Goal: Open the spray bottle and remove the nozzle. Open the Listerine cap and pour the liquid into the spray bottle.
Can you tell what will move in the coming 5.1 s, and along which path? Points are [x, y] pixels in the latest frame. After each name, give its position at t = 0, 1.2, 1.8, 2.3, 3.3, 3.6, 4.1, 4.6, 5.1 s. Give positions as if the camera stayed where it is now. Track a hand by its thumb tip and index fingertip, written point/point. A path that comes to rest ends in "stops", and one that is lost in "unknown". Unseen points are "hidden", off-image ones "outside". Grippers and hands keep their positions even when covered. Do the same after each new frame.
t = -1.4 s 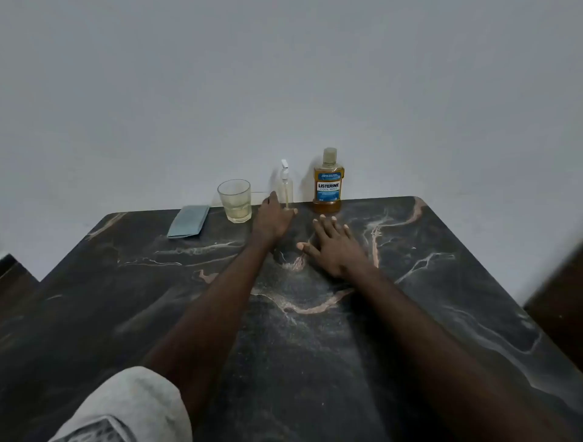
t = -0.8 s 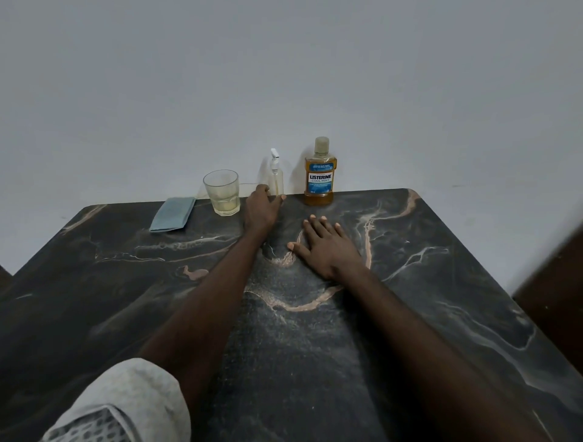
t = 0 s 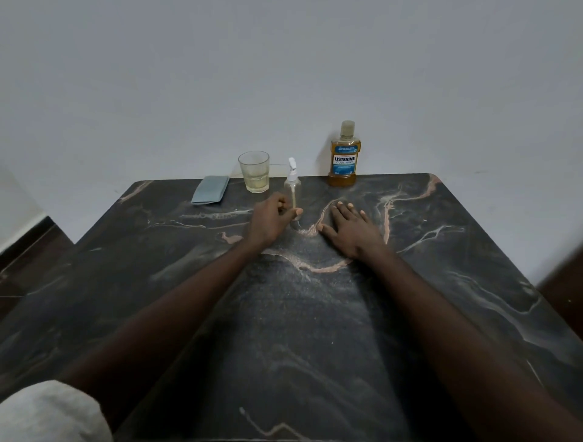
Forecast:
small clear spray bottle: [293, 196] [299, 260] [298, 256] [297, 255] [298, 251] stops
white pump nozzle with tube: [292, 171] [299, 225] [297, 225] [296, 223] [268, 159] [260, 203] [271, 248] stops
left hand: [299, 209]/[288, 207] [297, 243]/[287, 208] [307, 234]/[304, 225] [302, 233]/[294, 219] [274, 159]/[265, 164] [262, 195]/[257, 204] [280, 238]/[259, 252] [257, 201]/[254, 213] [370, 220]/[352, 195]
right hand: [320, 223]/[335, 203] [299, 269]/[303, 230] [293, 266]/[298, 242] [294, 267]/[300, 240] [295, 267]/[299, 242] [295, 268]/[299, 244] [294, 269]/[300, 242] [302, 274]/[312, 230] [396, 235]/[388, 228]

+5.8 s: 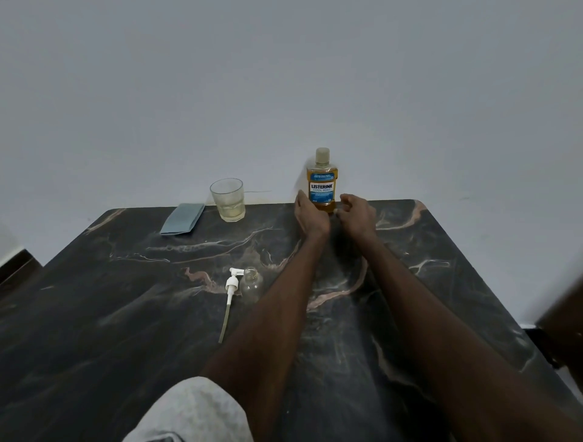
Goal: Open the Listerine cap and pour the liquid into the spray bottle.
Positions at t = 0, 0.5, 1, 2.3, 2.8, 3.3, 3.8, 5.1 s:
Listerine mouthwash bottle: [322, 187] [322, 186] [334, 212] [343, 288] [342, 288] [343, 292] [347, 300] [346, 296]
translucent Listerine cap: [322, 156] [322, 155] [335, 175] [347, 241] [341, 246] [342, 246] hidden [344, 244]
left hand: [317, 211]/[296, 191] [315, 199]/[314, 193] [320, 221]/[322, 216] [343, 299]/[328, 272] [341, 296]/[332, 268] [358, 292]/[330, 254] [365, 271]/[344, 243] [373, 269]/[343, 243]
right hand: [338, 210]/[346, 195] [335, 211]/[338, 191] [353, 228]/[350, 215] [386, 273]/[383, 263] [325, 248]/[336, 236] [327, 252]/[334, 238] [329, 225]/[352, 235] [335, 252]/[320, 225]

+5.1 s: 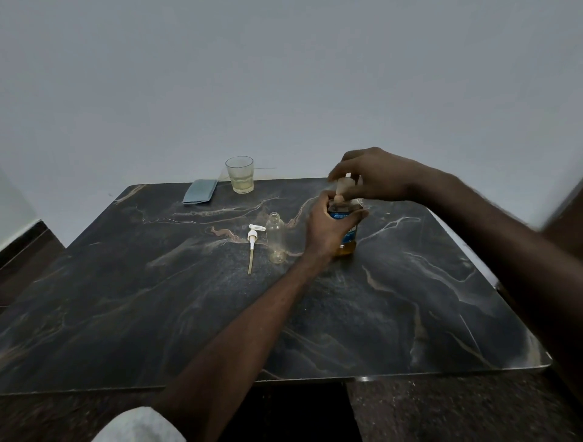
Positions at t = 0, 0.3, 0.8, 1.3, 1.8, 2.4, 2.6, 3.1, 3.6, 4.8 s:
Listerine mouthwash bottle: [345, 229] [346, 227] [346, 228] [346, 227] [345, 227] [336, 227] [331, 219] [312, 211] [306, 212] [304, 210]
translucent Listerine cap: [345, 186] [357, 169] [376, 231] [373, 244] [368, 249] stops
left hand: [364, 211]/[342, 194] [364, 210]/[337, 194] [364, 211]/[338, 196] [367, 212]/[339, 196] [354, 207]/[330, 186] [289, 240]/[272, 214] [288, 237]/[271, 217] [291, 236]/[276, 210] stops
right hand: [338, 195]/[326, 179] [355, 182]/[343, 168] [372, 232]/[381, 233] [369, 250]/[380, 232] [358, 229]/[369, 199] [336, 224]/[343, 190] [326, 219]/[330, 178] [314, 220]/[303, 186] [310, 220]/[293, 190] [316, 215]/[290, 190]

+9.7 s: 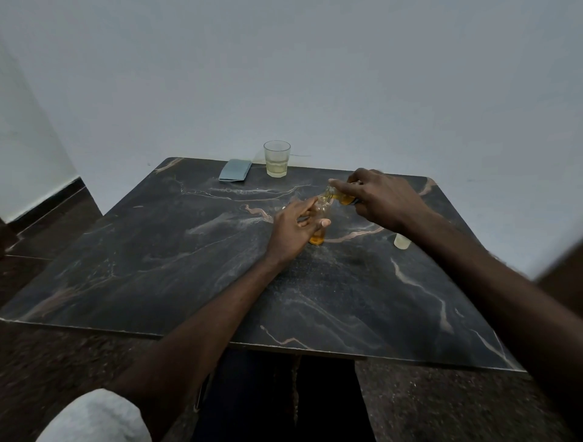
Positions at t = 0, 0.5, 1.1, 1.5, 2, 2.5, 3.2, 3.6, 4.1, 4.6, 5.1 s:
right hand: [358, 197]/[333, 173] [357, 197]/[333, 174] [358, 197]/[332, 173] [358, 196]/[331, 173] [359, 196]/[332, 174] [358, 198]/[332, 174] [359, 197]/[331, 176] [359, 197]/[332, 175] [359, 197]/[333, 173] [358, 199]/[332, 173] [353, 208]/[336, 172]

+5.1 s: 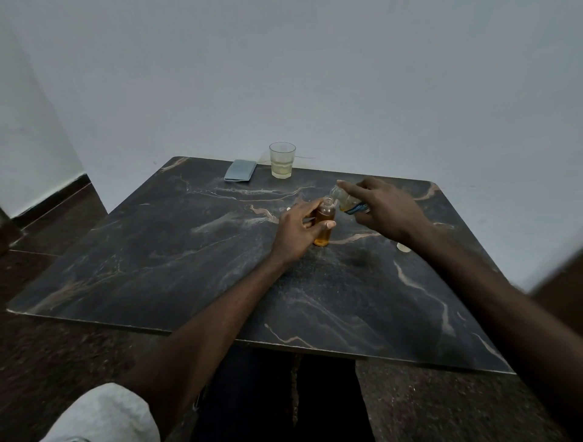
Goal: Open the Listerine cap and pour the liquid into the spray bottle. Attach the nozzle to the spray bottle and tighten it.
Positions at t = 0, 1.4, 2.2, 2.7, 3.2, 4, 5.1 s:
white pump nozzle with tube: hidden hidden [289, 220] [292, 219] [296, 148] [327, 189] [325, 202]
Listerine mouthwash bottle: [352, 201] [376, 222] stops
left hand: [331, 222]/[319, 197] [325, 223]/[317, 194] [270, 202]/[273, 209] [297, 215]/[280, 214] [293, 134]/[291, 134] [327, 187]/[328, 179] [324, 205]/[317, 194]
right hand: [357, 210]/[342, 175] [381, 222]/[385, 185] [374, 210]/[378, 198] [315, 230]/[340, 212] [314, 230]/[332, 212] stops

